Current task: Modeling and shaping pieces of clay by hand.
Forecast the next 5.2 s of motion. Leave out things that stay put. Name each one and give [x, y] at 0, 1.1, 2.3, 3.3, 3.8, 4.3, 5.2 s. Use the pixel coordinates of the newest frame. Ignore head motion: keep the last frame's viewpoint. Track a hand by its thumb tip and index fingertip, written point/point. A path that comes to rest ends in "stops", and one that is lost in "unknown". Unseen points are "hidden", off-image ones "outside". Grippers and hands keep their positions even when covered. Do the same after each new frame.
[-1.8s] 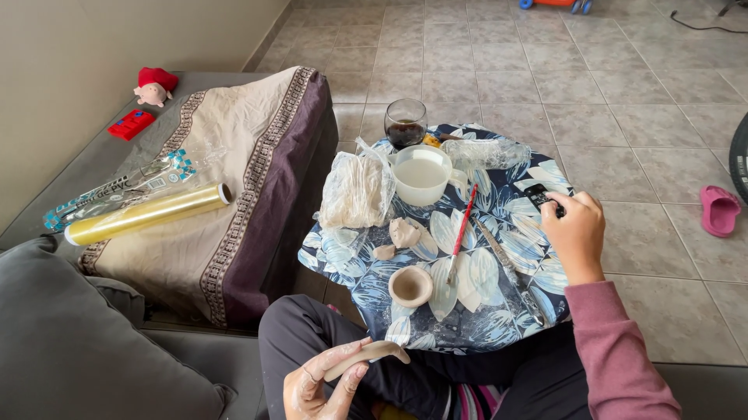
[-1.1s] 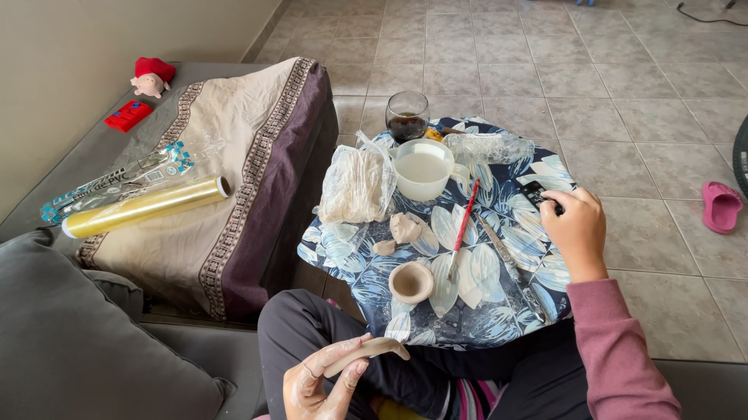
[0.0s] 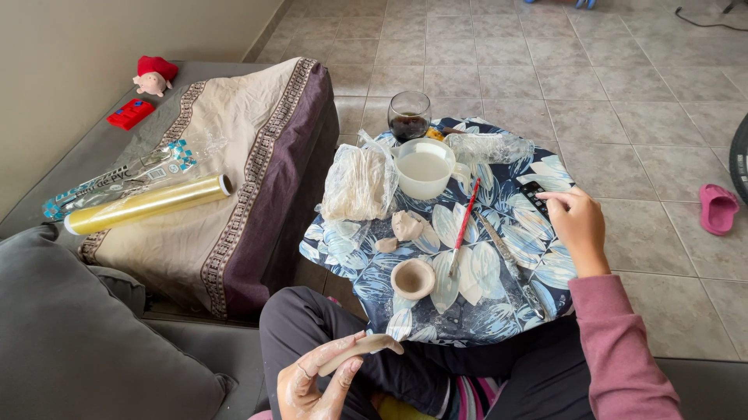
long rolled clay coil: [361, 346] outside hidden hidden [478, 391] [415, 320] [417, 296]
left hand: [360, 367]/[355, 344] [424, 392]/[411, 351] [463, 395]/[391, 338] [470, 402]/[449, 344] [479, 411]/[467, 341] [398, 337]/[355, 271] [376, 317]/[377, 251]
right hand: [554, 203]/[541, 197] [432, 419]/[427, 341] [453, 390]/[421, 327] [478, 378]/[470, 322] [509, 320]/[464, 287] [426, 336]/[418, 321] [442, 278]/[410, 283]

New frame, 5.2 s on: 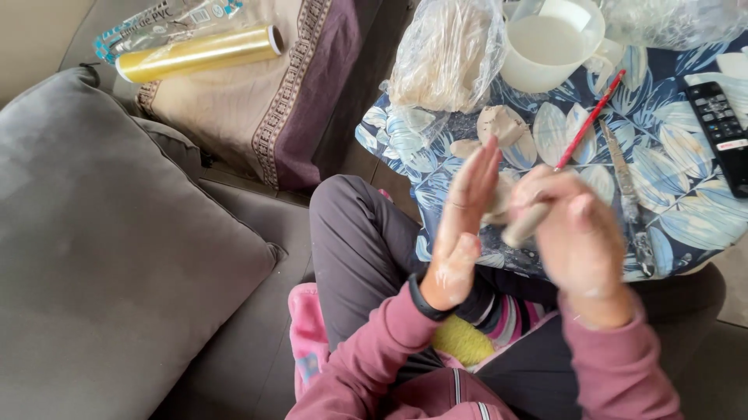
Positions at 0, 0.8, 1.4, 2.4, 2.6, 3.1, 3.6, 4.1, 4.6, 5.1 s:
long rolled clay coil: [532, 219] [573, 419] outside [501, 324] [580, 382] [502, 385] [541, 366] [585, 297] [588, 271] [555, 245]
left hand: [475, 240]/[483, 148] [580, 394]/[585, 252] outside/[637, 316] [559, 330]/[503, 229] [616, 344]/[597, 255] [501, 347]/[477, 228] [522, 327]/[518, 245] [537, 294]/[552, 231] [525, 284]/[531, 264] [560, 268]/[572, 255]
right hand: [580, 204]/[523, 200] [585, 347]/[566, 241] [660, 318]/[648, 202] [503, 301]/[490, 260] [600, 291]/[575, 203] [550, 349]/[533, 254] [568, 397]/[558, 278] outside outside [554, 274]/[547, 236]

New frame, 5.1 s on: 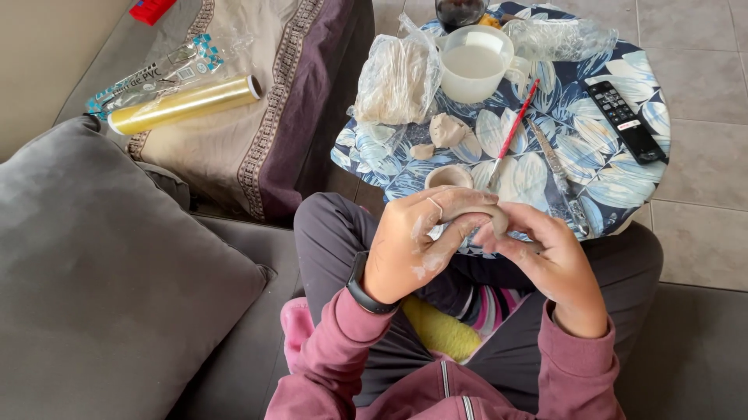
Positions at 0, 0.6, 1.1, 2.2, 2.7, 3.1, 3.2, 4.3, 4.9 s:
long rolled clay coil: [485, 211] [493, 228] [499, 235] [570, 201] [494, 227] [522, 262] [535, 278] hidden hidden
left hand: [481, 217]/[487, 205] [481, 244]/[497, 217] [476, 248]/[483, 235] [432, 129]/[436, 113] [487, 188]/[512, 120] [592, 256]/[557, 177] [550, 301]/[552, 194] [430, 236]/[418, 145] [307, 207]/[313, 140]
right hand: [495, 243]/[487, 214] [490, 247]/[493, 211] [485, 252]/[481, 229] [584, 207]/[555, 198] [504, 228]/[493, 213] [515, 260]/[466, 208] [519, 277]/[471, 208] [480, 318]/[444, 217] [377, 279]/[358, 206]

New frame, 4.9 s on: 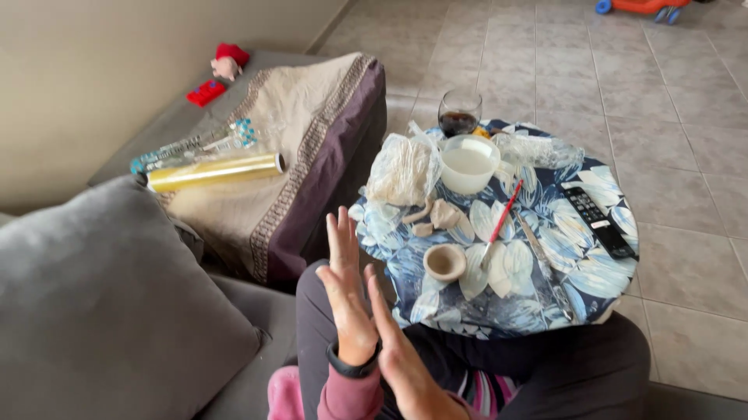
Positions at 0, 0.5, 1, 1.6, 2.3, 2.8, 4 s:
long rolled clay coil: hidden hidden [477, 339] [514, 337] [582, 334] hidden [509, 333]
left hand: [328, 274]/[337, 218] [359, 262]/[383, 225] [500, 324]/[478, 255] [350, 252]/[398, 219] [728, 340]/[716, 266] [414, 278]/[406, 223] [507, 328]/[513, 314]
right hand: [385, 344]/[370, 277] [421, 314]/[402, 306] [463, 271]/[457, 276] [401, 324]/[390, 293] unknown

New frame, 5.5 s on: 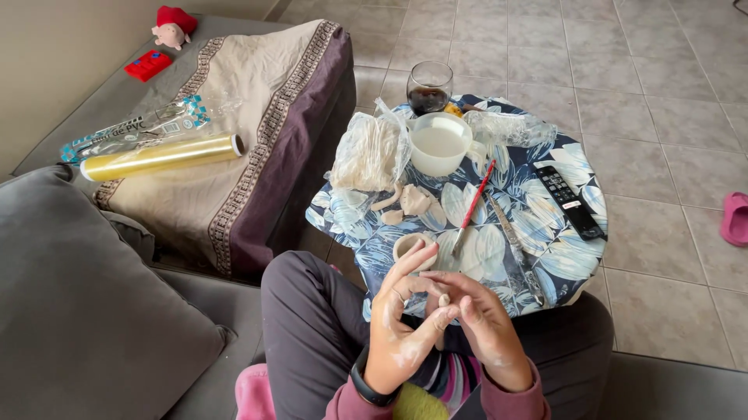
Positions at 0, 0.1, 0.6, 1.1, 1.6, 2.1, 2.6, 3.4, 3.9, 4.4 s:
long rolled clay coil: [443, 313] [442, 308] [441, 303] hidden hidden hidden [320, 339] [423, 320] [479, 310] [493, 310]
left hand: [458, 311]/[444, 301] [454, 312]/[442, 302] [443, 301]/[450, 292] [395, 298]/[409, 253] [287, 301]/[274, 242] [517, 344]/[490, 287] [325, 296]/[289, 247] [372, 296]/[366, 235] [467, 322]/[475, 280] [459, 316]/[459, 310]
right hand: [462, 296]/[428, 273] [457, 295]/[428, 276] [450, 294]/[436, 274] [452, 322]/[428, 251] [384, 368]/[336, 304] [547, 320]/[496, 243] [395, 342]/[341, 291] [422, 309]/[423, 245] [535, 281]/[515, 298] [587, 291]/[569, 307]

